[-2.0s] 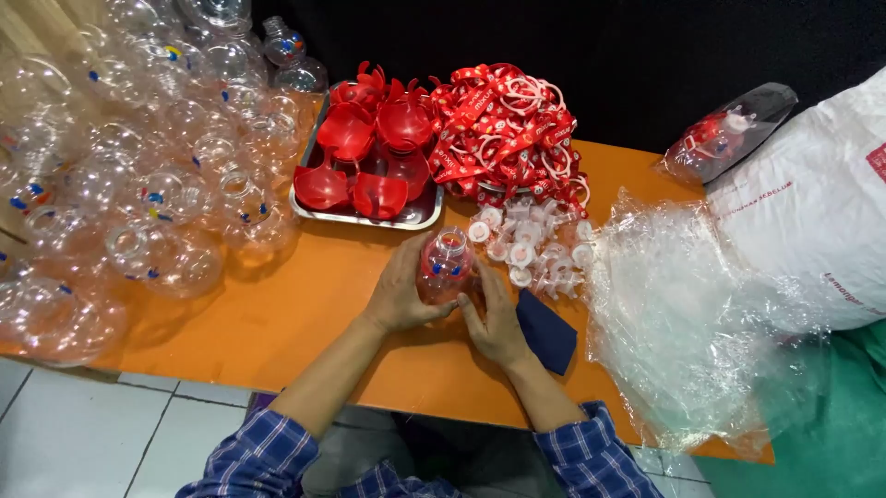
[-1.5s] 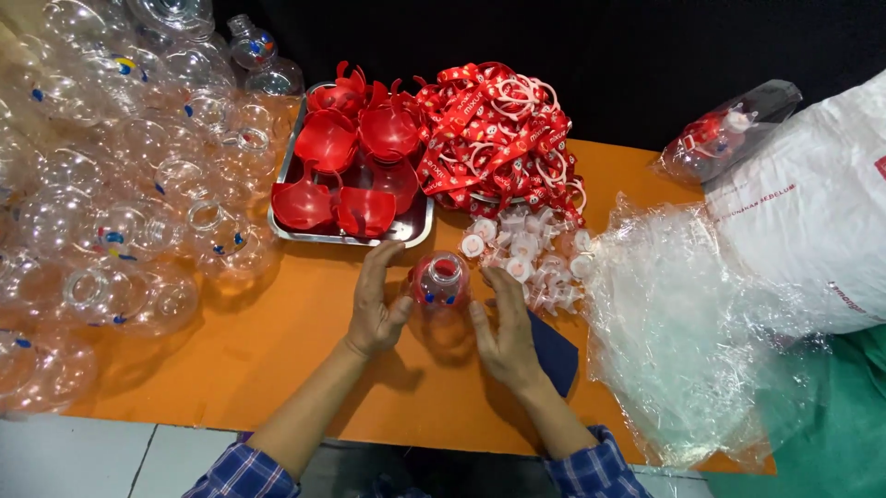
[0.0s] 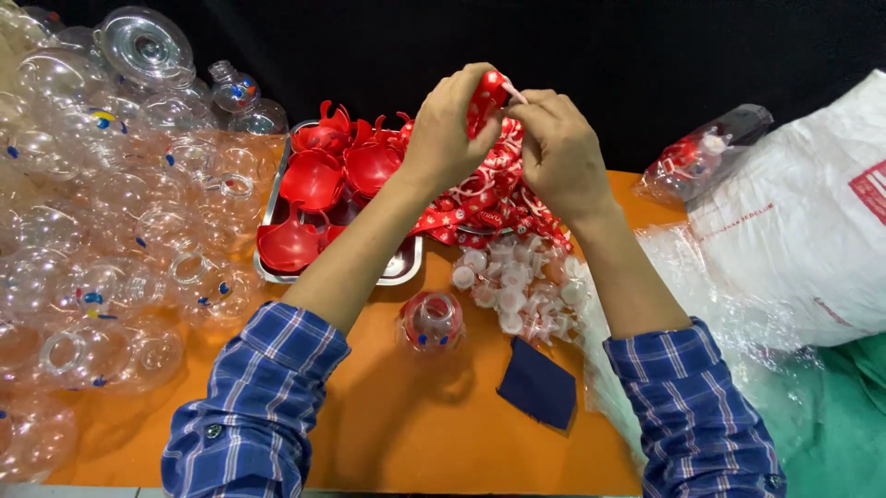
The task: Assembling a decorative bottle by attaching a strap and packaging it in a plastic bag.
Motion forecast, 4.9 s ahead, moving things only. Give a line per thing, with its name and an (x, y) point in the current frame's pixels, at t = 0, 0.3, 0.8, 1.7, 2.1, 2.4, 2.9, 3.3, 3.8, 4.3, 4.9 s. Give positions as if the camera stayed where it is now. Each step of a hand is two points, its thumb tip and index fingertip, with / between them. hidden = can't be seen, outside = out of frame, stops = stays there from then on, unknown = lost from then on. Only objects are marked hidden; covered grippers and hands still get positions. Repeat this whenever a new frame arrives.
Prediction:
red printed strap with pink ring: (494, 97) (544, 111) (551, 331) (505, 356) (483, 359) (480, 378) (480, 361) (473, 358) (504, 402) (503, 405) (456, 362)
left hand: (497, 116)/(499, 82) (540, 121)/(547, 112) (557, 303)/(557, 263) (471, 320)/(496, 322) (442, 332)/(465, 331) (421, 370)/(451, 363) (392, 362)/(386, 370) (346, 386)/(355, 374) (421, 475)/(439, 419) (429, 409)/(443, 409) (338, 354)/(340, 341)
right hand: (532, 128)/(507, 113) (580, 145)/(580, 129) (584, 284)/(577, 269) (523, 363)/(517, 325) (552, 365)/(539, 384) (580, 353)/(582, 414) (577, 361)/(577, 357) (633, 341)/(617, 352) (623, 354)/(619, 372) (611, 370)/(609, 392) (597, 363)/(589, 381)

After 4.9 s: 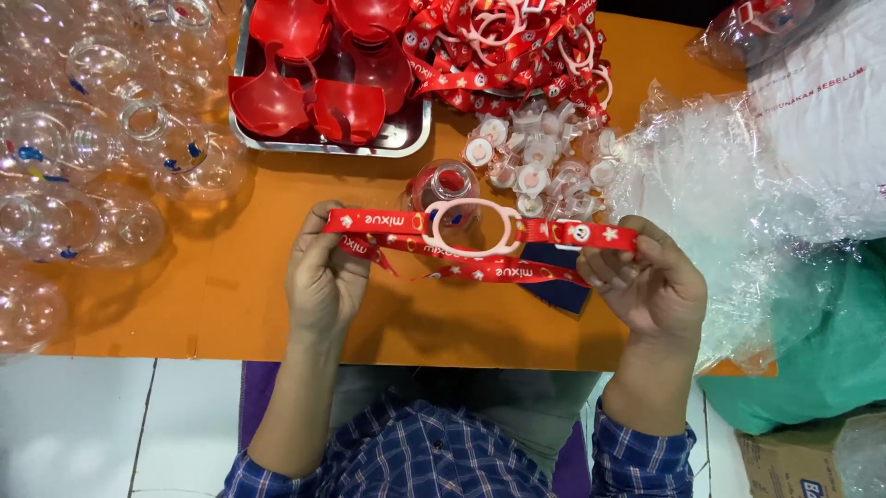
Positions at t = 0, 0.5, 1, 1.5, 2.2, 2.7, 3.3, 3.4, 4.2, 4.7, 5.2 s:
red printed strap with pink ring: (473, 238) (464, 251) (454, 271) (465, 297) (462, 291) (455, 259) (451, 237) (450, 234) (464, 246) (460, 247) (457, 251)
left hand: (336, 226)/(337, 212) (354, 238)/(347, 229) (352, 253)/(356, 240) (415, 299)/(393, 267) (424, 274)/(437, 276) (452, 222)/(446, 221) (439, 186)/(440, 190) (438, 182)/(441, 186) (446, 191)/(441, 201) (430, 187)/(427, 200) (423, 195)/(420, 207)
right hand: (640, 242)/(626, 261) (556, 262)/(563, 259) (548, 294)/(545, 276) (539, 305)/(533, 280) (544, 309)/(536, 279) (475, 235)/(465, 245) (471, 197)/(473, 206) (474, 196)/(474, 205) (495, 190)/(492, 210) (491, 196)/(488, 220) (489, 210)/(487, 228)

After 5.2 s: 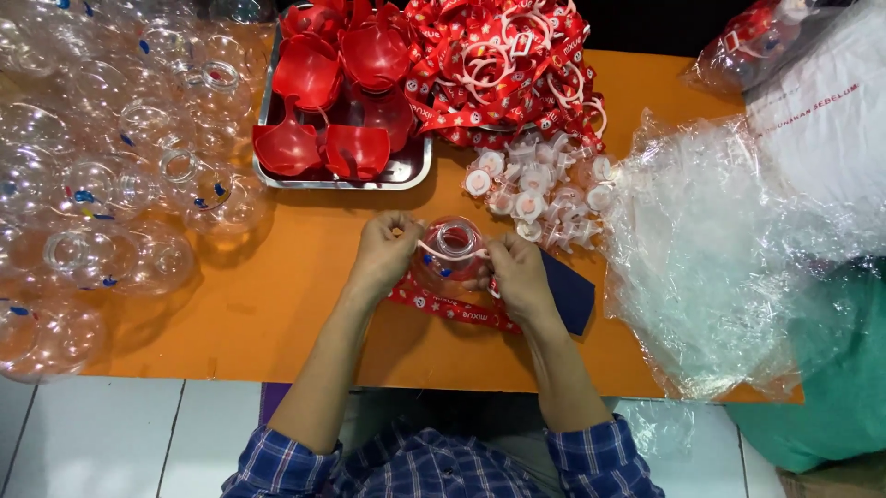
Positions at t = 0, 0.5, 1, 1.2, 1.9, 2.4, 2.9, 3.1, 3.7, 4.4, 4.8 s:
clear snowman bottle with red cape: (451, 255) (451, 255) (452, 256) (452, 254) (461, 251) (468, 242) (467, 242) (470, 244) (467, 241) (465, 236) (469, 225)
red printed strap with pink ring: (454, 277) (451, 291) (452, 296) (451, 293) (447, 295) (428, 293) (433, 296) (437, 290) (444, 288) (451, 296) (455, 296)
left hand: (422, 226)/(419, 237) (423, 238)/(412, 257) (419, 242)/(413, 251) (423, 236)/(420, 249) (433, 247)/(420, 259) (430, 258)/(420, 271) (423, 235)/(424, 250) (424, 223)/(425, 236) (424, 230)/(423, 242) (450, 276)/(433, 213) (469, 270)/(450, 210)
right hand: (483, 237)/(482, 254) (485, 263)/(487, 281) (485, 246)/(487, 258) (486, 241)/(486, 259) (502, 231)/(498, 198) (447, 256)/(470, 201) (436, 265)/(467, 207) (445, 272)/(461, 212) (469, 277)/(485, 213) (469, 264)/(480, 211) (476, 255)/(484, 208)

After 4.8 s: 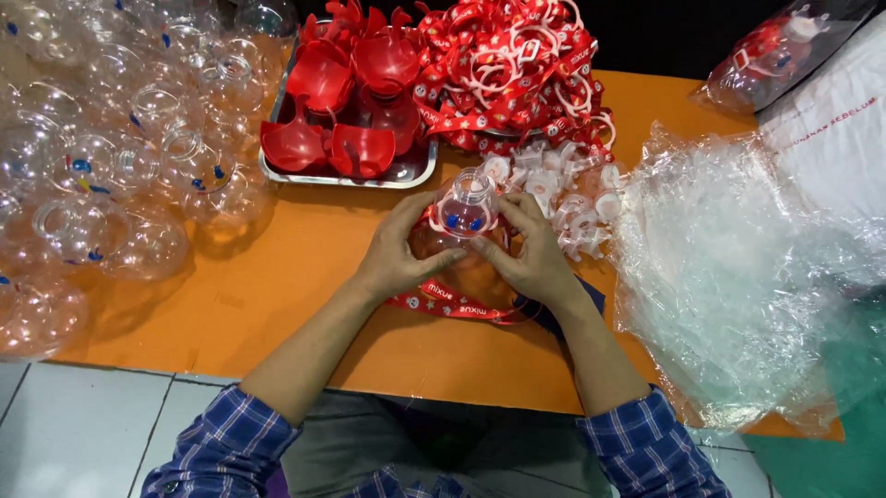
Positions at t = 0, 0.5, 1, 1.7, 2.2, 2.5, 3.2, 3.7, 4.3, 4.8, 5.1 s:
clear snowman bottle with red cape: (465, 213) (456, 208) (452, 223) (454, 222) (462, 206) (467, 213) (464, 214) (475, 219) (458, 228) stops
red printed strap with pink ring: (447, 286) (439, 285) (442, 284) (436, 257) (445, 223) (450, 242) (449, 249) (442, 232) (437, 237) (482, 244) (482, 246)
left hand: (462, 258)/(446, 194) (451, 241)/(435, 185) (440, 256)/(426, 199) (361, 191)/(374, 190) (353, 186)/(350, 173) (361, 192)/(378, 169) (437, 258)/(419, 196) (461, 257)/(451, 199) (455, 276)/(453, 203) (455, 279)/(449, 188) (454, 276)/(448, 191)
right hand: (470, 241)/(481, 195) (477, 225)/(482, 198) (469, 243)/(477, 206) (500, 236)/(499, 227) (562, 193)/(542, 188) (540, 208)/(528, 206) (504, 235)/(513, 215) (452, 257)/(490, 174) (446, 266)/(471, 181) (527, 207)/(536, 184) (521, 222)/(531, 184)

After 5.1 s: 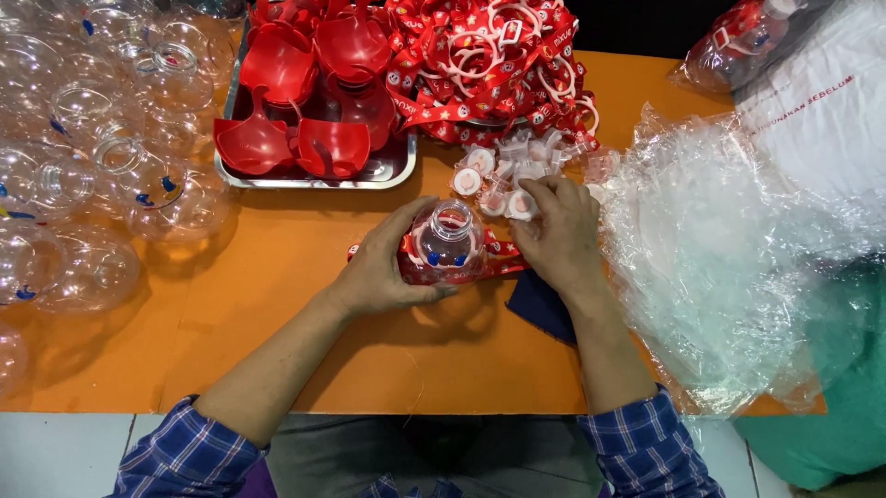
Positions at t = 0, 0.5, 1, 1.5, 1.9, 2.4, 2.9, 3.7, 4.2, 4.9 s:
red printed strap with pink ring: (478, 259) (480, 259) (469, 266) (447, 275) (431, 274) (455, 271) (458, 271) (439, 272) (463, 268) (463, 268)
translucent white bottle cap: (537, 203) (529, 192) (497, 213) (438, 225) (436, 225) (433, 224) (427, 221) (435, 216) (527, 208) hidden
right hand: (513, 225)/(522, 185) (529, 204)/(542, 190) (501, 228)/(516, 195) (437, 246)/(426, 196) (426, 272)/(436, 166) (429, 230)/(421, 204) (416, 222)/(425, 176) (418, 226)/(415, 195) (521, 231)/(525, 184) (508, 212)/(507, 205)

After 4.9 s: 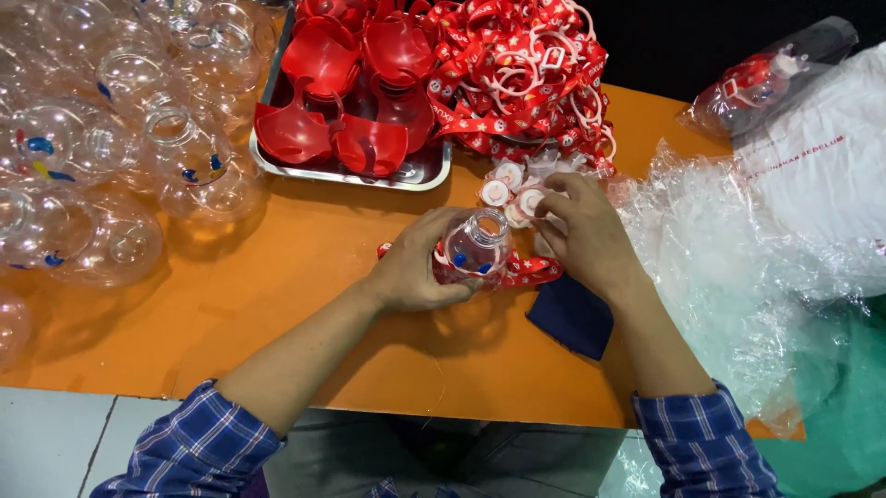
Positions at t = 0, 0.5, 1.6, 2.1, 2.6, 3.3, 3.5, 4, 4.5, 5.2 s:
red printed strap with pink ring: (505, 273) (500, 274) (486, 277) (489, 277) (488, 277) (486, 278) (494, 274) (485, 278) stops
translucent white bottle cap: (532, 203) (514, 220) (491, 223) (487, 225) (488, 225) (493, 221) (493, 221) (496, 224) (503, 219) (495, 227)
right hand: (541, 224)/(541, 218) (511, 248)/(509, 182) (490, 246)/(493, 206) (496, 265)/(470, 165) (491, 244)/(464, 213) (507, 265)/(477, 160) (509, 240)/(467, 198) (484, 248)/(489, 199) (509, 247)/(521, 193) (487, 241)/(484, 213)

